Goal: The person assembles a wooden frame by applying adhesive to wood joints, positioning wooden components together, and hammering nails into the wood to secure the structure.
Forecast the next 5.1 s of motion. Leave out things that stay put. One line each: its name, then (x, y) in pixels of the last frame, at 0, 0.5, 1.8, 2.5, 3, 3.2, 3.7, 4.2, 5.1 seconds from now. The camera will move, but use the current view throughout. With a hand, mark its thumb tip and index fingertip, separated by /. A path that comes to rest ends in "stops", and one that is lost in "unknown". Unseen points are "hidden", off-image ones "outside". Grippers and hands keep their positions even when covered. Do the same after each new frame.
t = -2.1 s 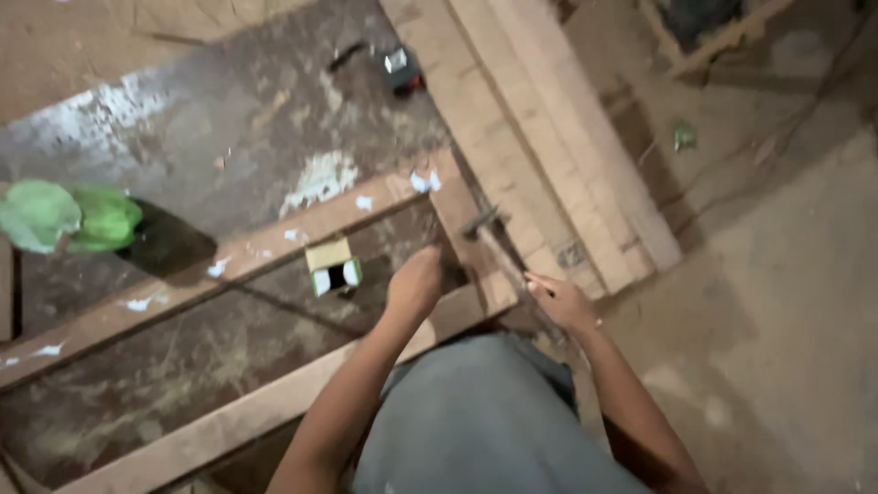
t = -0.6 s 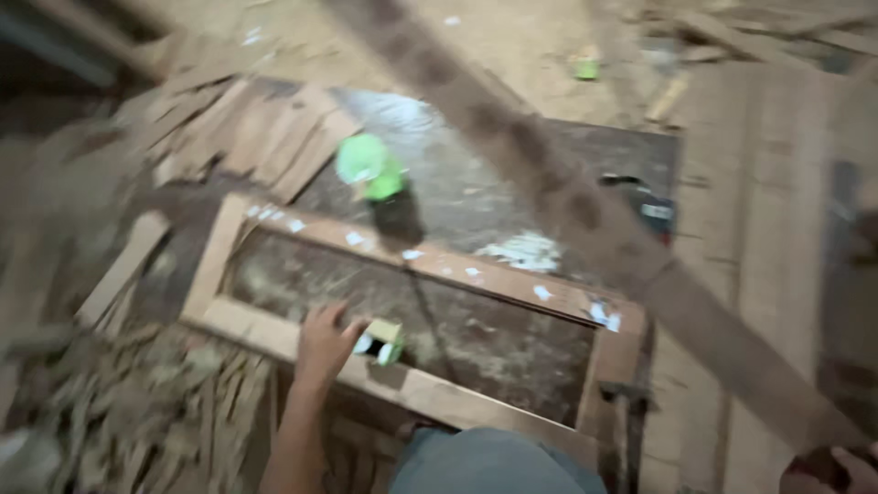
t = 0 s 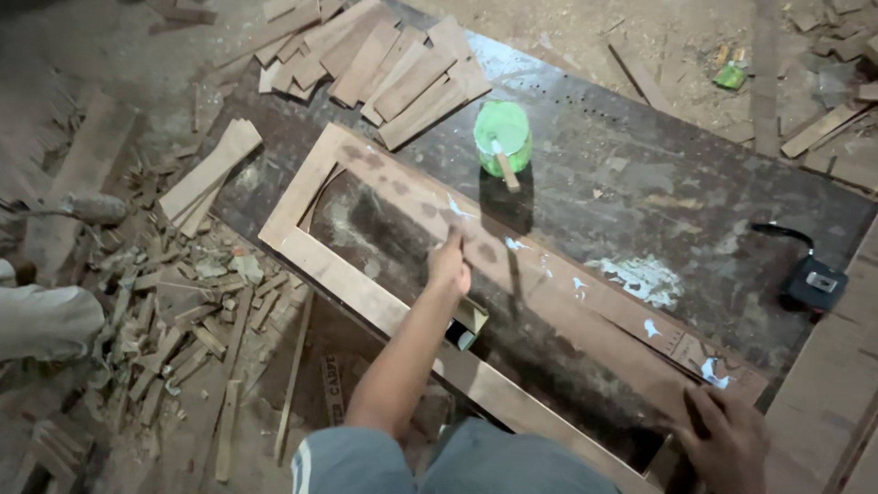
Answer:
wooden-handled hammer: hidden hidden (678, 462) (762, 438) (773, 416) (771, 417) (754, 425) stops
long wooden strip with dark stains: (528, 281) (529, 229) (595, 231) (597, 218) (591, 216) (586, 217) stops
left hand: (454, 226)/(462, 229) (460, 212)/(454, 224) (737, 347)/(755, 347) (738, 344)/(761, 347) (732, 352)/(746, 351) (730, 351)/(742, 350) (696, 345)/(714, 330) (689, 337)/(704, 328) (676, 333)/(708, 317)
right hand: (678, 421)/(692, 388) (645, 320)/(661, 298) outside (735, 483)/(761, 473) (750, 467)/(780, 448) (748, 470)/(782, 449) (731, 480)/(767, 460) (728, 477)/(760, 453) (724, 471)/(760, 454)

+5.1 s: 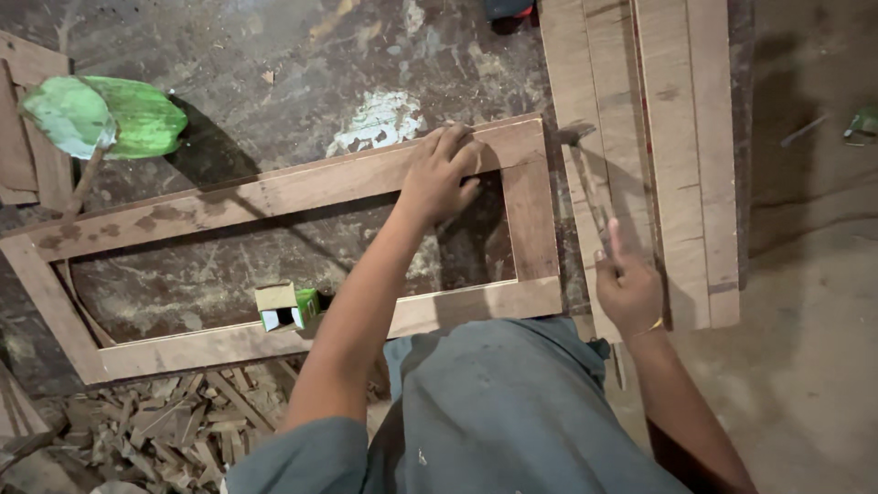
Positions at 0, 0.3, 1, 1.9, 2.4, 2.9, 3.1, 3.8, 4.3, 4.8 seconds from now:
wooden-handled hammer: (591, 193) (603, 171) (587, 169) (590, 112) (578, 119) (590, 184) (568, 201) (583, 226) (573, 208) (630, 249)
long wooden strip with dark stains: (294, 188) (293, 185) (290, 186) (285, 187) (285, 195) (285, 186) (284, 185) (282, 189) (285, 185) (276, 180)
left hand: (474, 183)/(481, 147) (468, 170)/(471, 132) (467, 174)/(471, 149) (472, 173)/(472, 146) (474, 178)/(474, 148) (474, 171)/(470, 145) (473, 168)/(470, 143) (474, 169)/(473, 144) stops
right hand: (600, 257)/(613, 219) (607, 234)/(625, 197) (596, 226)/(612, 188) (657, 143)/(637, 109) (632, 163)/(620, 134) (597, 252)/(605, 219) (589, 259)/(589, 227) (584, 274)/(586, 255) (577, 267)/(584, 244) (587, 273)/(591, 253)

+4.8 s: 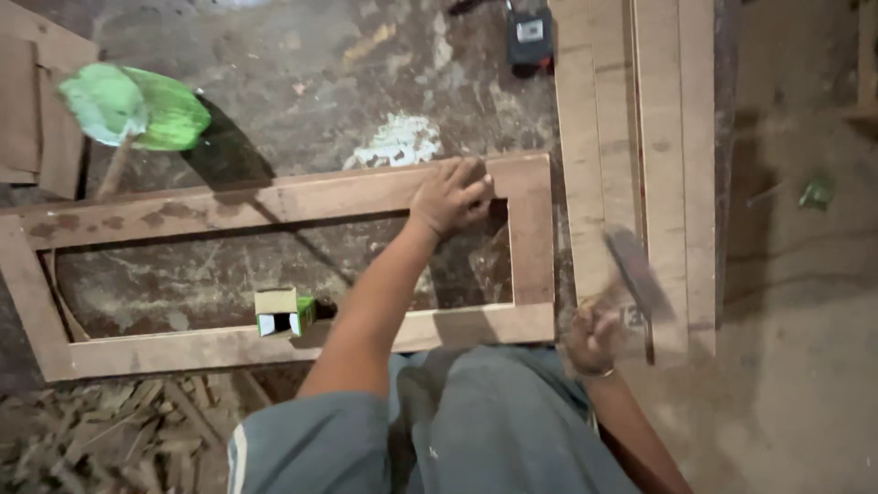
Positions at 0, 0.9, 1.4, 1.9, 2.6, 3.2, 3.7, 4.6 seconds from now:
wooden-handled hammer: (617, 285) (463, 265) (331, 276) (192, 236) (135, 230) (149, 225) (135, 221) (128, 223)
long wooden strip with dark stains: (291, 202) (220, 196) stops
small green cardboard nail box: (284, 312) (321, 345) (305, 325) (238, 303) stops
left hand: (483, 206)/(486, 182) (322, 349)/(324, 342) (325, 318)/(328, 313) (105, 227)/(99, 224) (127, 220)/(113, 215) (151, 243)/(108, 209) (157, 231)/(120, 200) (142, 216)/(130, 213)
right hand: (577, 306)/(584, 287) (486, 323)/(488, 286) (365, 320)/(353, 287) (233, 265)/(209, 235) (195, 253)/(149, 235) (209, 250)/(160, 232) (196, 244)/(145, 229) (188, 252)/(136, 232)

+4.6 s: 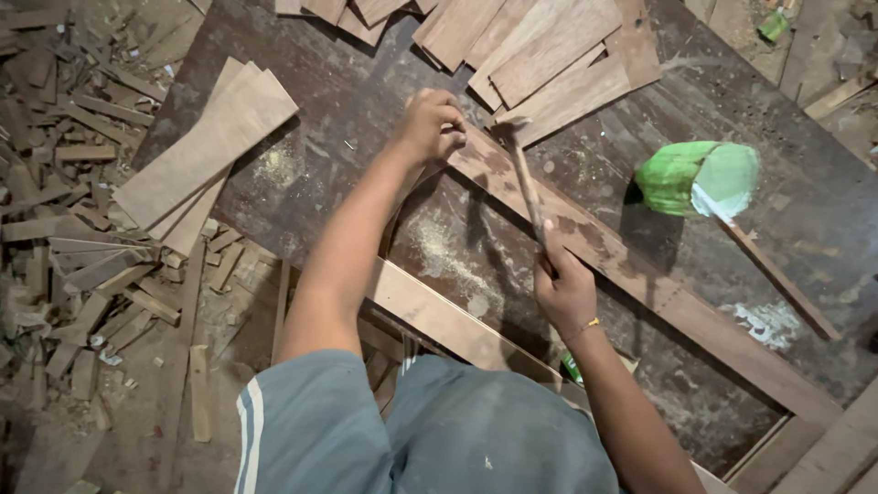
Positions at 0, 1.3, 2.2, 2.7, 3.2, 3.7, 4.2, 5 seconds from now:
wooden-handled hammer: (530, 191) (508, 174) (520, 173) (493, 172) (497, 158) (496, 153) (502, 133) (494, 167)
left hand: (463, 140)/(460, 128) (484, 161)/(413, 109) (486, 163)/(416, 112) (480, 165)/(417, 111) (482, 161)/(414, 109) (480, 159)/(410, 108) (479, 158)/(408, 108) (480, 158)/(411, 102)
right hand: (541, 260)/(547, 219) (542, 246)/(529, 200) (545, 240)/(540, 199) (521, 234)/(511, 189) (520, 230)/(514, 183) (539, 223)/(523, 177) (541, 221)/(527, 171) (536, 235)/(522, 193)

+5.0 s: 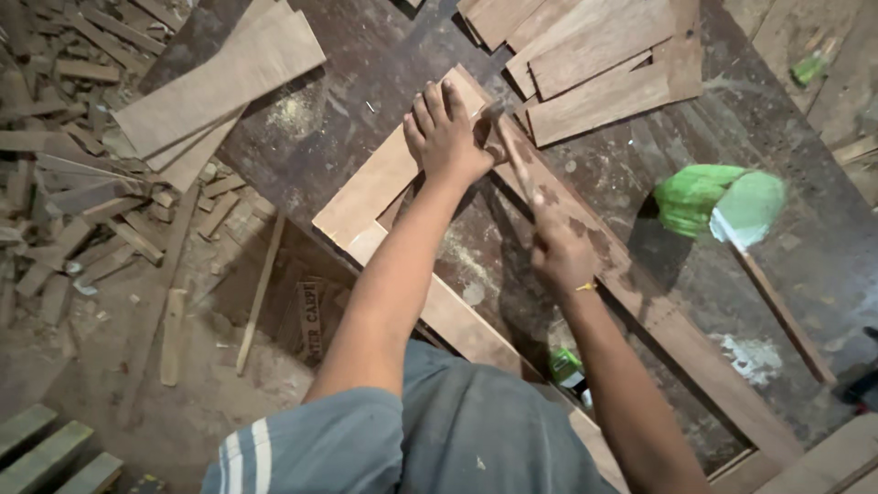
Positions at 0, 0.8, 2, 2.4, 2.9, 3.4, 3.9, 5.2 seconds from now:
wooden-handled hammer: (519, 167) (536, 174) (606, 456) (580, 448) (615, 459) (618, 416) (628, 416) (632, 445)
small green cardboard nail box: (571, 373) (571, 373) hidden (513, 309) (492, 271) stops
left hand: (504, 155)/(443, 81) (501, 155)/(440, 83) (552, 400)/(550, 393) (487, 306)/(491, 301) (568, 349)/(571, 338) (618, 355)/(627, 353) (614, 343)/(626, 346) (585, 331)/(607, 320)
right hand: (548, 245)/(545, 202) (542, 242)/(544, 208) outside/(598, 485) outside/(578, 482) (578, 491)/(601, 480) (594, 458)/(624, 441) (605, 452)/(637, 441) (605, 454)/(643, 460)

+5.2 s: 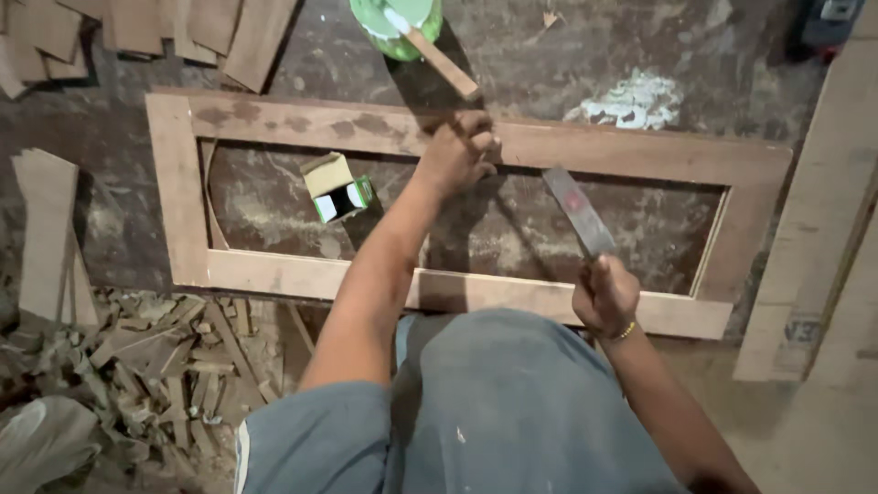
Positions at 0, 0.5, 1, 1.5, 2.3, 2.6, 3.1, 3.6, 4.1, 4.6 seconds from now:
wooden-handled hammer: (587, 240) (544, 220) (548, 217) (560, 220) (555, 216) (561, 217) (584, 217) (571, 225) (548, 194) (576, 189)
small green cardboard nail box: (336, 189) (336, 189) (336, 189) (315, 192) (322, 195) (331, 197) stops
left hand: (489, 176)/(491, 150) (490, 171)/(491, 151) (489, 169)/(489, 146) (352, 208)/(347, 199) (325, 215)/(310, 208) (310, 220)/(304, 222) (482, 163)/(485, 155) (503, 147)/(518, 134) (501, 140)/(515, 107) (492, 138)/(502, 93)
right hand: (584, 270)/(590, 246) (575, 269)/(570, 231) (565, 268)/(566, 231) (561, 267)/(574, 240) (555, 262)/(569, 238) (561, 264)/(574, 244) (584, 281)/(593, 264) (579, 280)/(594, 250) (569, 258)/(571, 221) (576, 261)/(587, 229)

